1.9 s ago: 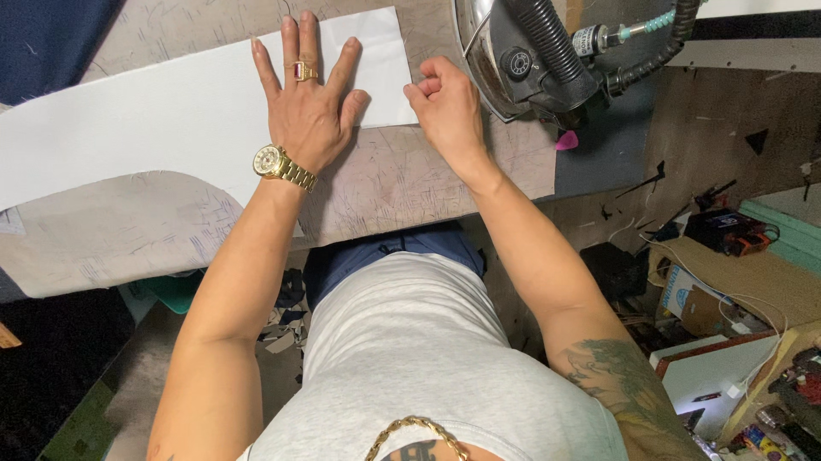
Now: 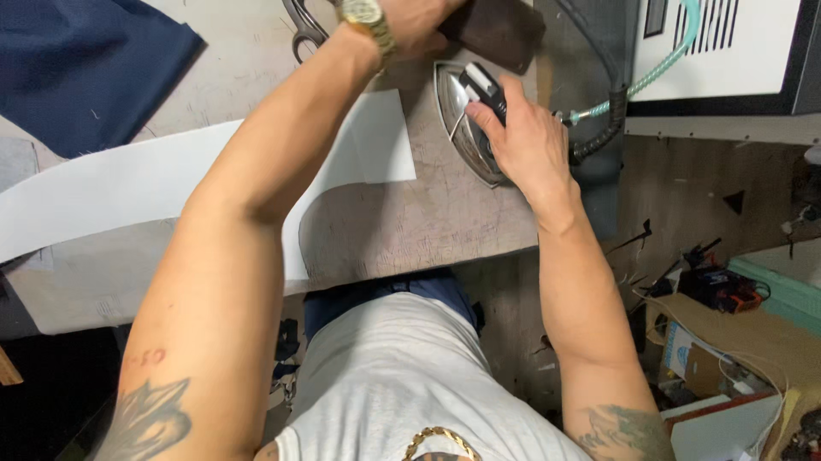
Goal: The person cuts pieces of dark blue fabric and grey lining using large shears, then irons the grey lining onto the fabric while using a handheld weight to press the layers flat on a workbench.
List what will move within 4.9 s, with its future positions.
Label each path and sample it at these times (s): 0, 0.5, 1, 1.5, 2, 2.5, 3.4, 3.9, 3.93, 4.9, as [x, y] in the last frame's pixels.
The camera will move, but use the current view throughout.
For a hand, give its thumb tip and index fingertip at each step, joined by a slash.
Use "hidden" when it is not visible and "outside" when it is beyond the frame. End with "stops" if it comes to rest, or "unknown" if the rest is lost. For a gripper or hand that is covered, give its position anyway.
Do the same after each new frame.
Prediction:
steam iron: [485, 125] [394, 132] [402, 108] [480, 97] [362, 146] [427, 210] [364, 133] [367, 117] [366, 116] [369, 125]
small brown handheld weight: hidden outside [182, 136] [181, 128] [195, 118] [196, 168] [180, 184] stops
large tailor's shears: [303, 18] [303, 18] [303, 18] outside stops
right hand: [471, 106]/[498, 84] [353, 159]/[387, 131] [366, 122]/[405, 102] [458, 80]/[486, 93] [312, 169]/[355, 148] [403, 254]/[430, 229] [318, 152]/[365, 124] [325, 125]/[376, 101] [325, 124]/[374, 100] [313, 122]/[369, 120]

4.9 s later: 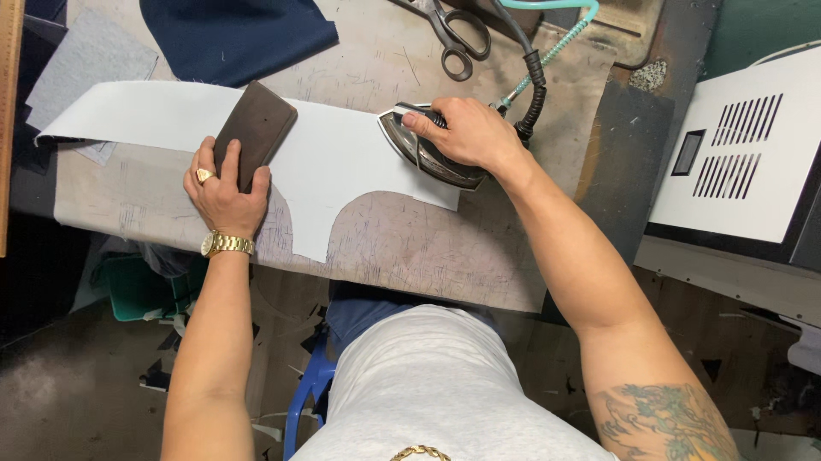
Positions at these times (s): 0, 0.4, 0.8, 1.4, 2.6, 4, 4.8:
steam iron: [434, 145] [436, 142] [428, 138] [420, 135] stops
left hand: [266, 165]/[237, 143] [270, 162]/[240, 140] [273, 160]/[240, 135] [275, 157]/[243, 130] stops
right hand: [403, 114]/[440, 137] [405, 105]/[433, 130] [401, 105]/[430, 125] [398, 107]/[432, 124] [397, 108]/[431, 124] [395, 107]/[429, 124] [396, 108]/[434, 130]

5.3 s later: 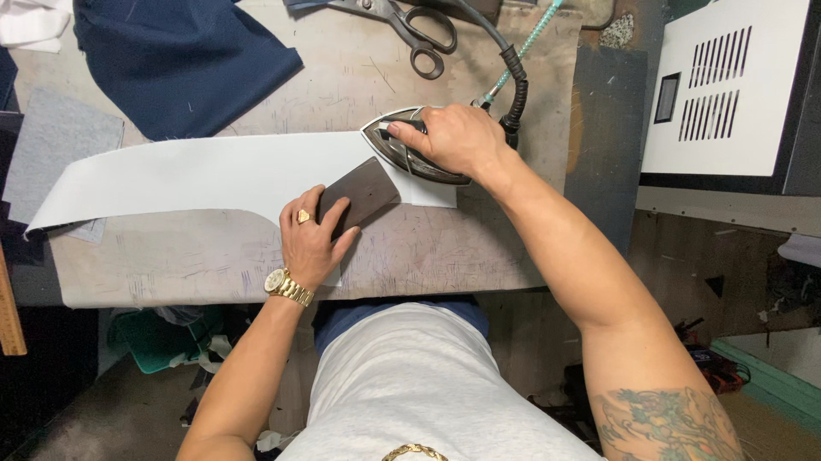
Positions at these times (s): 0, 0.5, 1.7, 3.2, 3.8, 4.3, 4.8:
steam iron: [417, 143] [476, 121] [417, 168] [419, 189] stops
small brown handheld weight: [358, 197] [409, 182] [281, 165] stops
left hand: [356, 225]/[345, 199] [404, 206]/[403, 181] [299, 190]/[272, 172] stops
right hand: [390, 127]/[435, 141] [459, 87]/[499, 123] [389, 192]/[422, 172] [396, 214]/[420, 191] stops

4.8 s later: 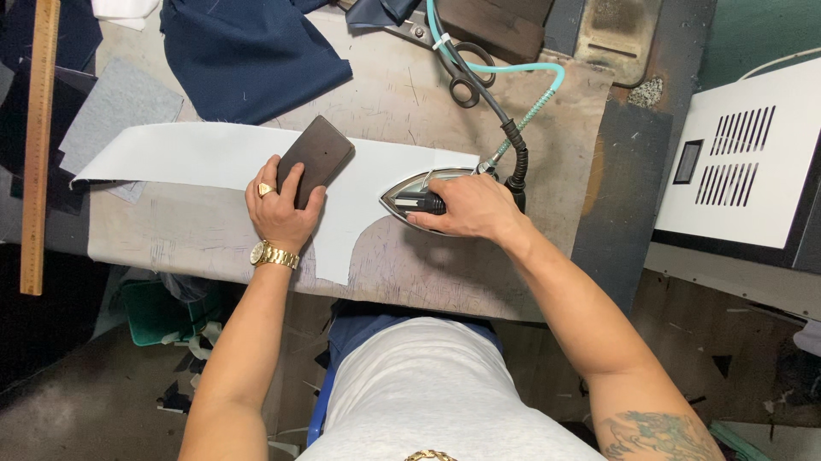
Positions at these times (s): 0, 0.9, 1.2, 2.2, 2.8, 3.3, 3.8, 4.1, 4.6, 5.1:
steam iron: [439, 200] [440, 200] [440, 200] [495, 236] [478, 234] [428, 185] [508, 182] [613, 123] [643, 2] [649, 10]
small brown handheld weight: [313, 160] [313, 159] [314, 159] [436, 177] [379, 142] [324, 176] [439, 170] [505, 193] [398, 148] [510, 185]
left hand: [323, 184]/[301, 168] [324, 184]/[301, 168] [323, 185]/[302, 168] [425, 210]/[421, 183] [382, 174]/[371, 146] [344, 205]/[329, 179] [446, 204]/[435, 176] [495, 227]/[488, 200] [401, 183]/[383, 162] [497, 217]/[487, 189]
right hand: [412, 218]/[438, 203] [413, 217]/[438, 204] [414, 218]/[439, 203] [478, 272]/[507, 255] [470, 239]/[480, 222] [419, 162]/[450, 168] [517, 152]/[534, 166] [629, 81]/[628, 96] outside [633, 48]/[655, 11]

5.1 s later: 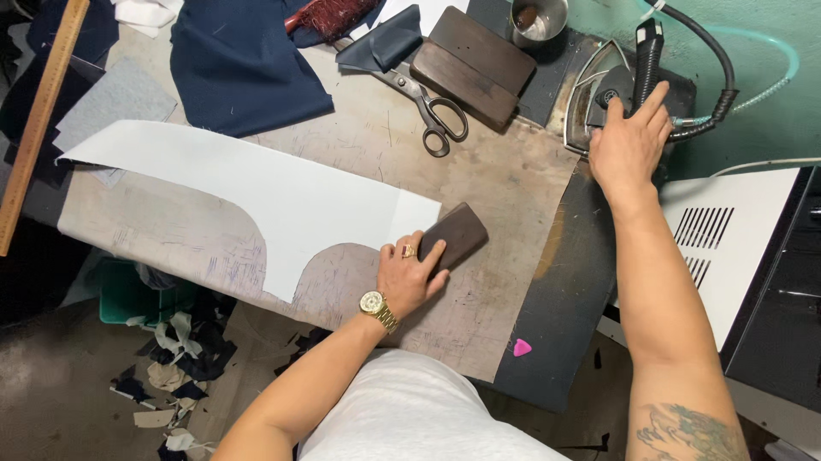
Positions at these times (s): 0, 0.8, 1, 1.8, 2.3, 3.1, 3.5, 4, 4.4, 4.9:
steam iron: [613, 100] [601, 118] stops
small brown handheld weight: [449, 238] [432, 266] [470, 262] [468, 239] stops
T-shaped navy fabric piece with white lining: [289, 199] [289, 199] [289, 199] [289, 223] [321, 238] [360, 211] [358, 211] [361, 228] [349, 238] [331, 227]
left hand: [445, 266]/[439, 237] [422, 271]/[425, 247] [305, 210]/[305, 190] [165, 252]/[135, 250] [130, 214]/[102, 215] [173, 198]/[177, 176] [136, 149]/[126, 133] [134, 167]/[122, 153] [227, 219]/[226, 193] [192, 211]/[191, 190]
right hand: [596, 131]/[618, 101] [423, 285]/[435, 240] [471, 264]/[493, 228] [342, 225]/[349, 177] [405, 290]/[405, 274] [439, 290]/[456, 282] [439, 281]/[466, 282] [439, 295]/[464, 295] [327, 271]/[336, 261] [458, 305]/[484, 307]

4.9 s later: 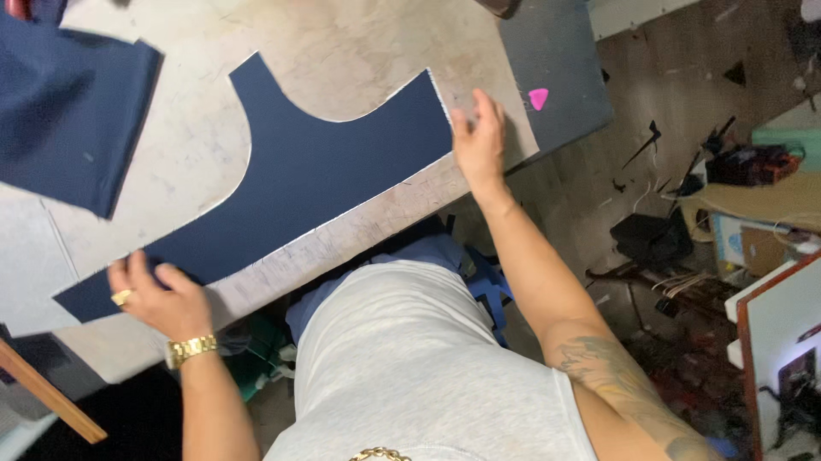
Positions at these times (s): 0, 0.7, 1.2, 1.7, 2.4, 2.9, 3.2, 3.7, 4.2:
T-shaped navy fabric piece with white lining: [295, 179] [368, 208] [517, 350] [472, 346] [472, 346] hidden hidden hidden hidden
grey lining rectangles: [28, 256] [28, 256] [28, 256] [28, 256] [28, 256] [28, 256] [28, 256] [46, 268] [62, 260]
left hand: [168, 266]/[143, 251] [399, 300]/[424, 296] [514, 376]/[548, 382] [452, 393]/[463, 377] [193, 305]/[192, 290] [82, 169]/[82, 179] outside [10, 295]/[8, 307] [36, 250]/outside
right hand: [451, 114]/[474, 92] [504, 395]/[495, 384] outside outside [483, 341]/[500, 329] [440, 207]/[439, 197] [391, 110]/[388, 99] [207, 196]/[205, 188] [220, 234]/[222, 229]

